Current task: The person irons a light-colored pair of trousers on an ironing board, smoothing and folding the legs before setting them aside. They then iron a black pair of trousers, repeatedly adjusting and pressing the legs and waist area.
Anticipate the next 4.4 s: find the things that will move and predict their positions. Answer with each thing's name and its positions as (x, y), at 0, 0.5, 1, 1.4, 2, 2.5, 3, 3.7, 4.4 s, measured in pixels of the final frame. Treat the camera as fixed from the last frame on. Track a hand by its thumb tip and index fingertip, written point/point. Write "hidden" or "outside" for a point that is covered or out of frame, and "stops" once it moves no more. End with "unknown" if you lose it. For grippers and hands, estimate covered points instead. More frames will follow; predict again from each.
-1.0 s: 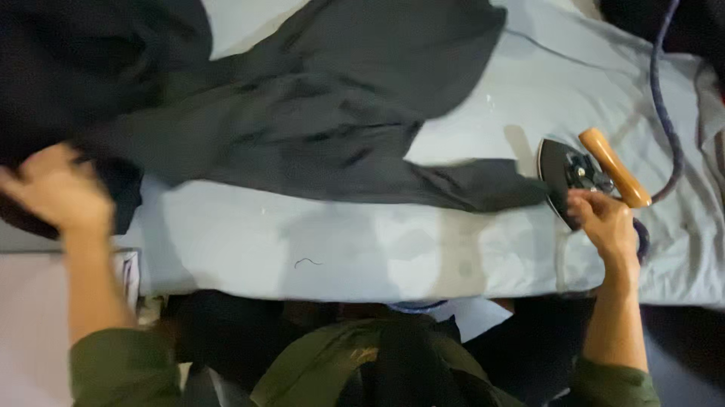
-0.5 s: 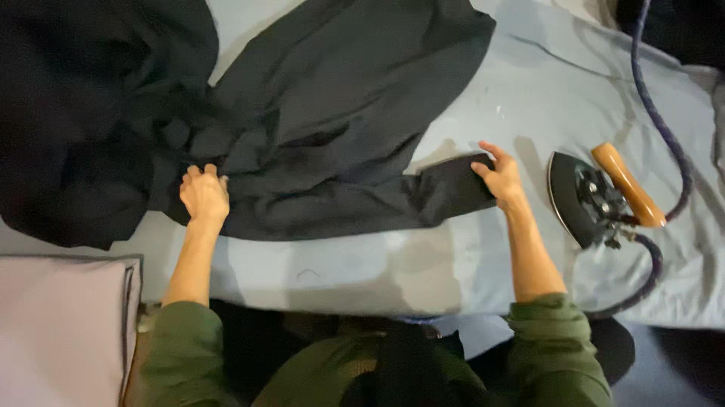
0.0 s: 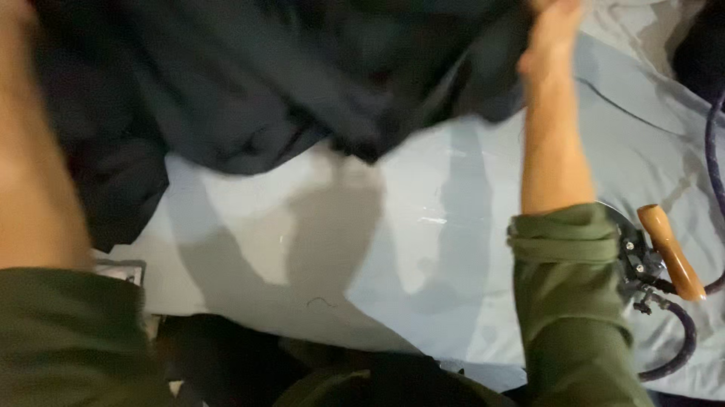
black garment: (317, 79) (275, 143) (269, 161) (276, 155) stops
steam iron with wooden handle: (646, 258) (646, 258) (646, 258) (646, 258) (622, 258) (519, 250) (394, 223) (452, 229) (645, 275)
right hand: outside (576, 212)/(588, 203) (546, 219)/(544, 208) (539, 202)/(536, 191) (643, 249)/(652, 233) (540, 240)/(532, 226) (404, 211)/(398, 197) (451, 219)/(442, 196) (538, 198)/(539, 168)

